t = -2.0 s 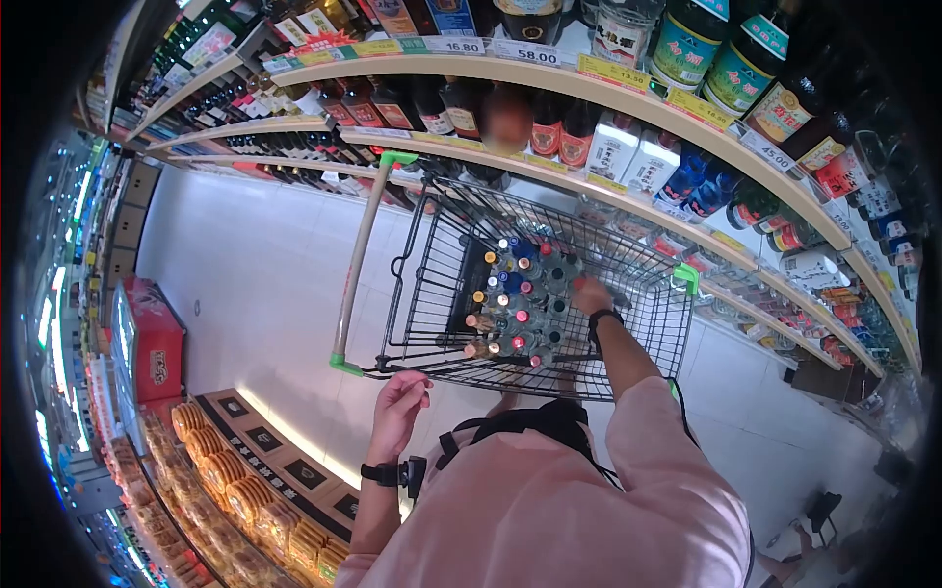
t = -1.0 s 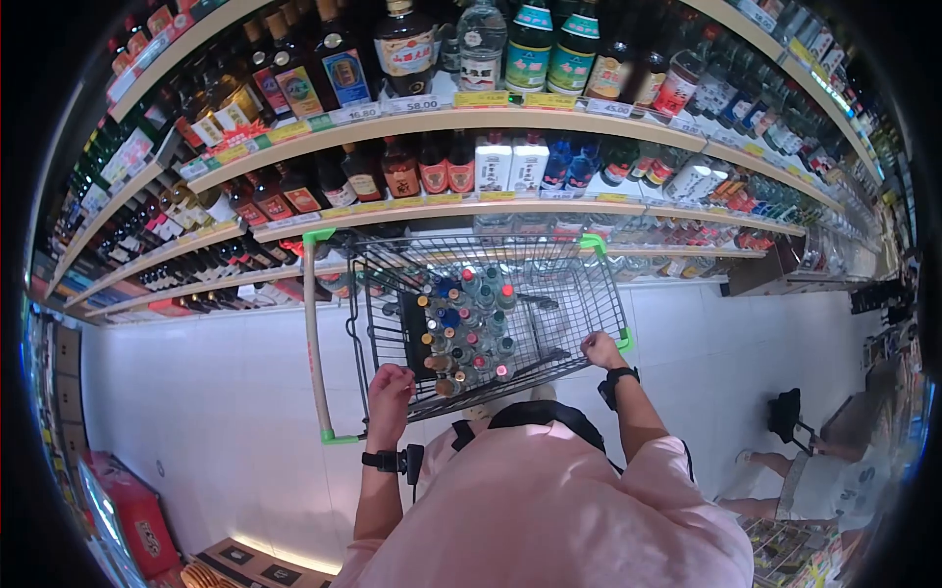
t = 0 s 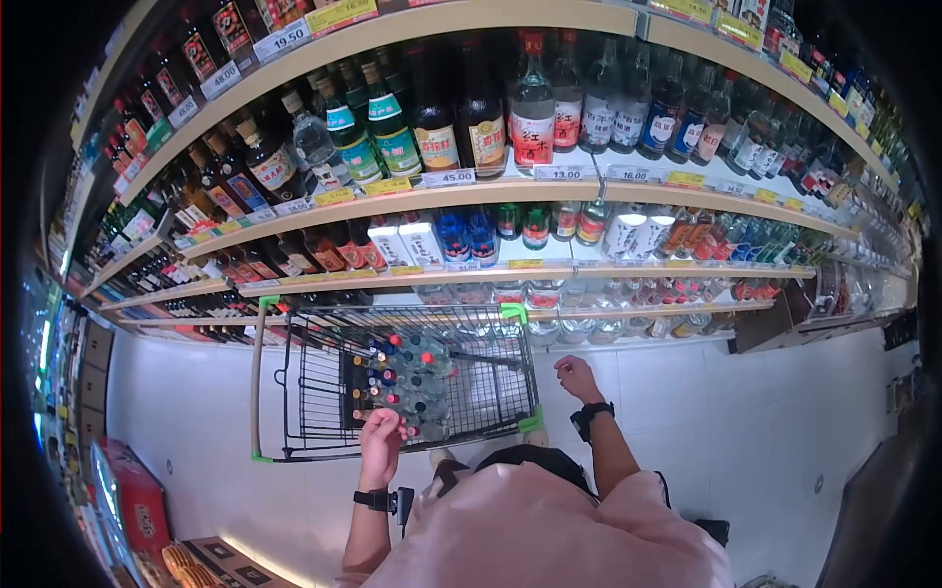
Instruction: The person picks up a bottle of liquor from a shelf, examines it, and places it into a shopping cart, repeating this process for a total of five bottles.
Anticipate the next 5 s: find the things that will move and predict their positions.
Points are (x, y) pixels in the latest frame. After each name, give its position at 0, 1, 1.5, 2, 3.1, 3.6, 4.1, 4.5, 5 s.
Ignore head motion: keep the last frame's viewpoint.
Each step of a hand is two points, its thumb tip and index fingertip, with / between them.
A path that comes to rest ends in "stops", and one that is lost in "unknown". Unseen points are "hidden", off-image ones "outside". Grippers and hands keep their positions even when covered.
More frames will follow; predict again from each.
clear liquor bottle with red cap and red-white label: (531, 118) (529, 119) (533, 116) (545, 100) (475, 309) (471, 335) (408, 329) (364, 323) (330, 353)
left hand: (394, 415)/(394, 415) (429, 418)/(426, 415) (431, 427)/(429, 422) (424, 416)/(425, 408) (513, 394)/(466, 332) (467, 427)/(491, 355) (409, 407)/(394, 354) (364, 393)/(334, 360) (269, 383)/(324, 378)
right hand: (560, 368)/(557, 366) (522, 73)/(544, 57) (527, 79)/(543, 68) (539, 73)/(546, 53) (460, 258)/(449, 250) (466, 264)/(445, 262) (366, 270)/(366, 272) (322, 269)/(322, 272) (292, 284)/(288, 289)

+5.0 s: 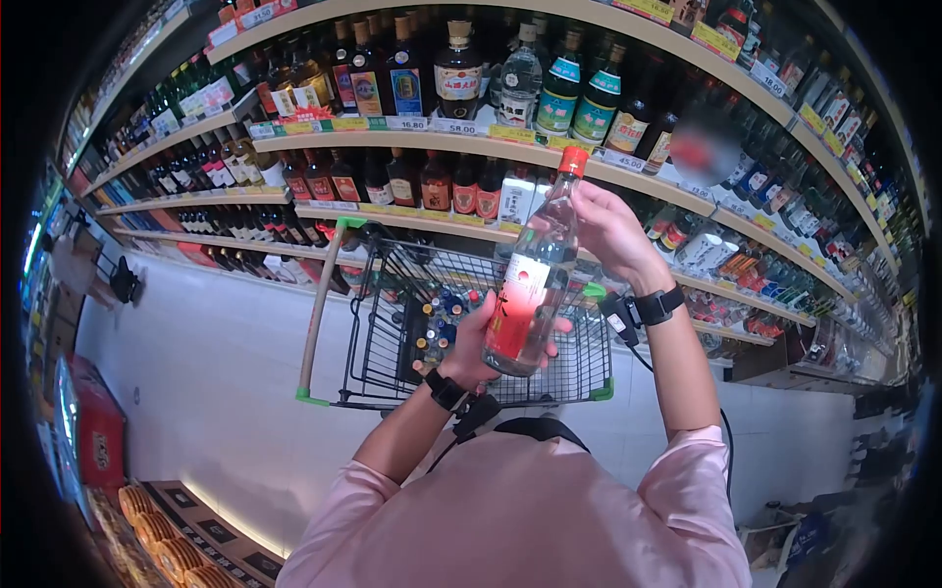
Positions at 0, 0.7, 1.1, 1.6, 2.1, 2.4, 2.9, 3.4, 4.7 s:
clear liquor bottle with red cap and red-white label: (534, 276) (524, 263) (509, 282) (524, 284) (527, 332) (537, 348) (535, 376) (505, 384) (503, 385)
left hand: (485, 290)/(552, 296) (539, 316)/(504, 272) (523, 316)/(490, 275) (532, 334)/(497, 285) (525, 373)/(502, 317) (464, 365)/(457, 351) (427, 397)/(423, 389) (410, 430)/(406, 421) (428, 365)/(428, 358)
right hand: (574, 191)/(551, 195) (534, 213)/(530, 194) (505, 294)/(511, 258) (532, 248)/(545, 232) (543, 305)/(563, 300) (551, 339)/(564, 330) (538, 374)/(545, 366) (517, 387)/(514, 379) (574, 357)/(574, 362)

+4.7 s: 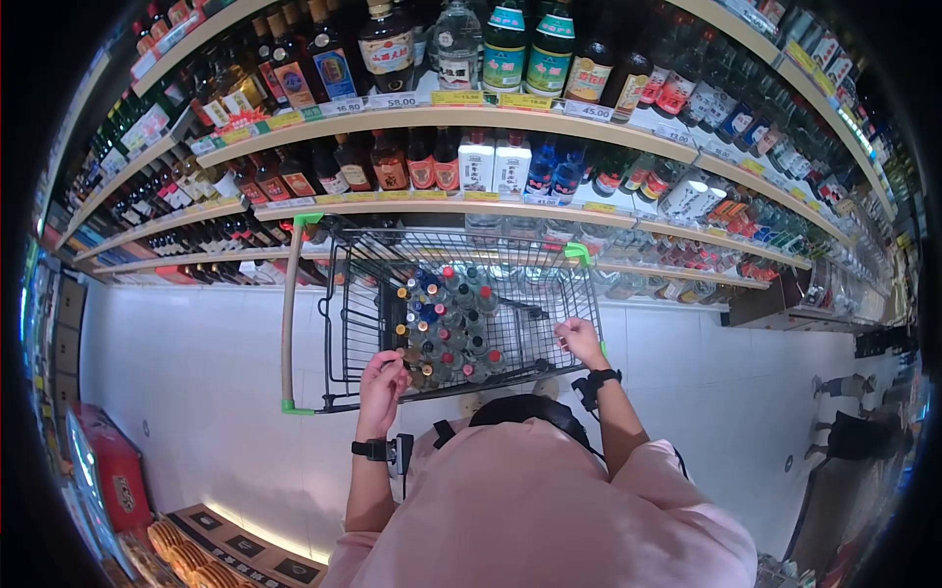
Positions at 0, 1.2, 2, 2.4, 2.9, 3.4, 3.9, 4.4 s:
brown bottle with red cap and yellow label: (630, 85) (627, 79) (647, 81) (654, 78) (584, 155) (561, 163) (579, 166) (586, 164)
left hand: (400, 363)/(399, 356) (510, 333)/(511, 332) (497, 340)/(495, 337) (497, 292)/(492, 296) (573, 215)/(564, 179) (517, 208)/(575, 192) (564, 220)/(576, 194) (569, 214)/(589, 193)
right hand: (559, 328)/(560, 333) (640, 30)/(653, 31) (659, 52)/(667, 38) (697, 20)/(688, 17) (622, 44)/(612, 56) (620, 47)/(602, 58) (599, 56)/(566, 59) (611, 50)/(569, 51)

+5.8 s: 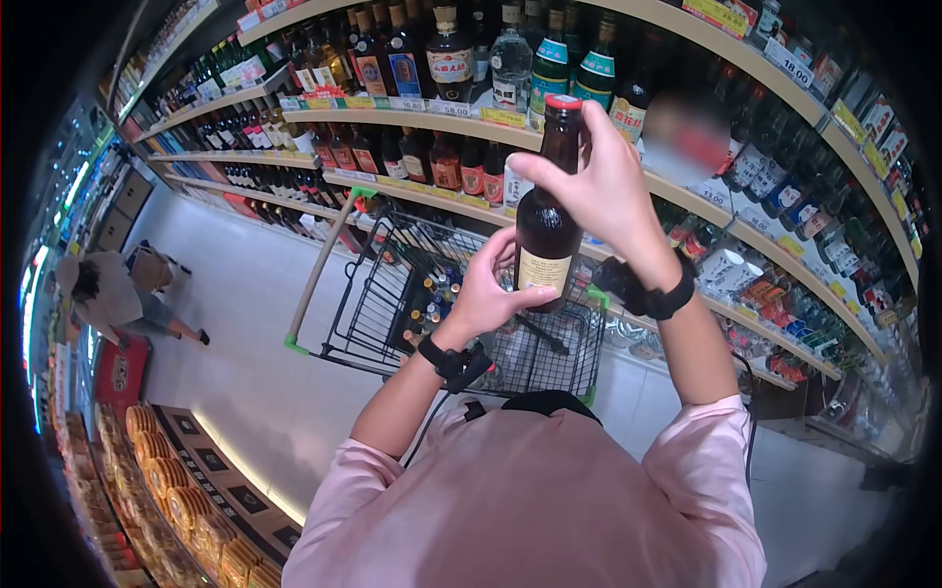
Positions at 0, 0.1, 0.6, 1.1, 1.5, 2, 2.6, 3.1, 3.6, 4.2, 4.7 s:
brown bottle with red cap and yellow label: (548, 228) (544, 233) (553, 266) (536, 311) (525, 338) (504, 350) stops
left hand: (553, 296)/(536, 231) (545, 297)/(541, 241) (517, 280)/(542, 266) (445, 326)/(457, 318) (408, 359)/(415, 350) (398, 374)/(404, 366) (406, 373)/(412, 367) (445, 363)/(452, 356) (495, 356)/(502, 343) (499, 355)/(505, 342) (472, 354)/(476, 344)
right hand: (518, 161)/(560, 126) (535, 142)/(546, 130) (549, 175)/(552, 171) (532, 304)/(540, 291) (523, 333)/(529, 323) (505, 347)/(507, 343) (497, 338)/(498, 337) (520, 348)/(521, 346) (605, 337)/(602, 332) (684, 176)/(686, 164) (635, 68)/(659, 64)

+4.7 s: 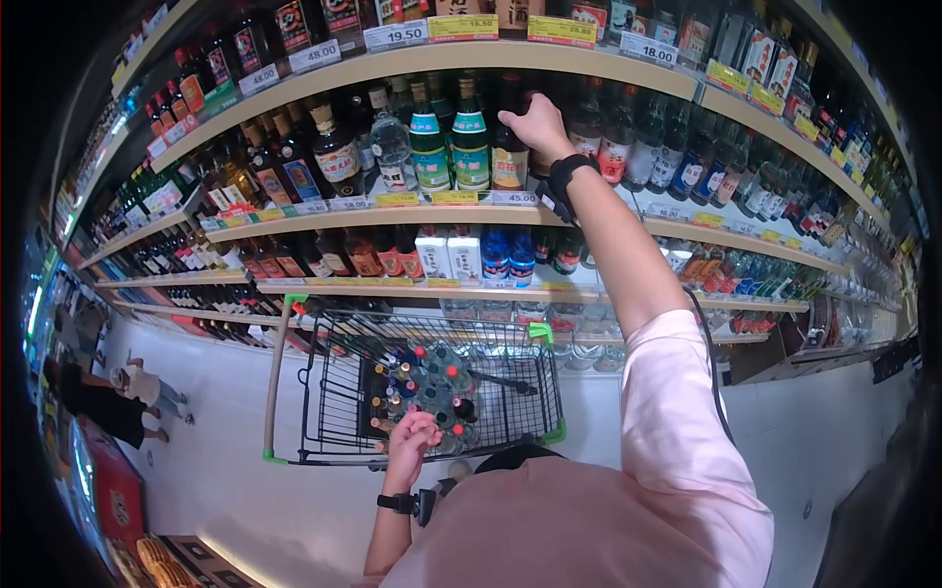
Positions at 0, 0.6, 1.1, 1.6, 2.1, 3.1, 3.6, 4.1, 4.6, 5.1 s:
brown bottle with red cap and yellow label: (509, 151) (516, 152) (519, 152) (494, 180) (467, 266) (407, 281) (342, 311) (389, 329) (438, 348) (485, 362)
left hand: (429, 428)/(430, 418) (420, 429)/(420, 421) (412, 427)/(414, 419) (417, 393)/(419, 387) (429, 319)/(411, 285) (411, 357)/(370, 308) (308, 347)/(349, 337) (367, 386)/(386, 337) (443, 395)/(413, 348) (358, 436)/(357, 427)
right hand: (502, 114)/(525, 101) (507, 124)/(528, 110) (509, 133)/(531, 118) (474, 201)/(488, 166) (451, 245)/(463, 214) (382, 220)/(412, 218) (320, 231)/(324, 227) (342, 248)/(366, 246) (422, 322)/(437, 308) (484, 357)/(490, 344)

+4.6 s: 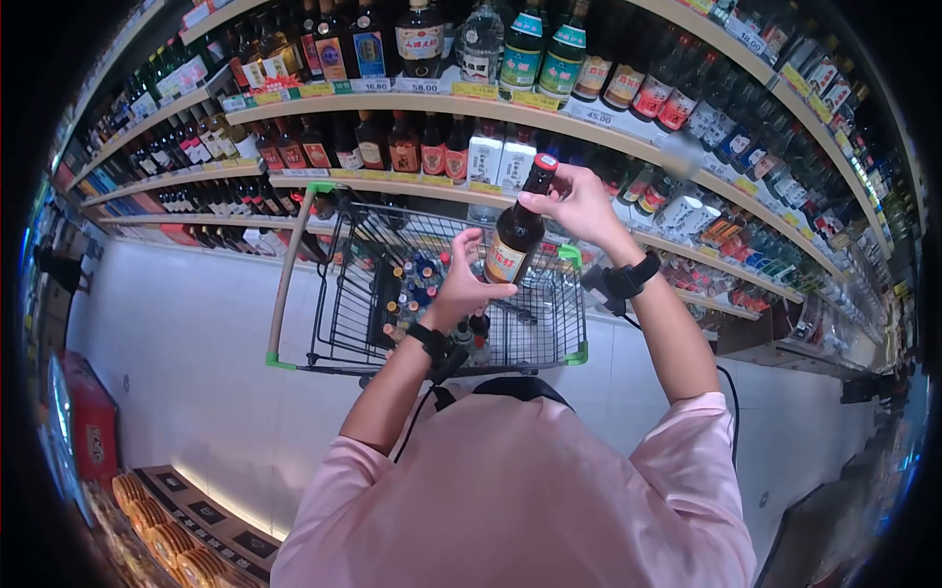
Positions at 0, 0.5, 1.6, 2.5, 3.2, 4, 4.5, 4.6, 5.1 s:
brown bottle with red cap and yellow label: (515, 235) (533, 268) (498, 277) (488, 282) stops
left hand: (511, 286)/(479, 236) (394, 332)/(392, 323) (384, 353)/(386, 346) (388, 324)/(394, 319) (381, 308)/(377, 295) (368, 315)/(366, 307) (359, 324)/(356, 317) (355, 329)/(352, 322) (339, 342)/(336, 336)
right hand: (523, 198)/(535, 190) (535, 262)/(541, 250) (500, 279)/(497, 271) (520, 299)/(521, 293) (566, 344)/(567, 332) (589, 145)/(591, 136) (561, 25)/(587, 24) stops

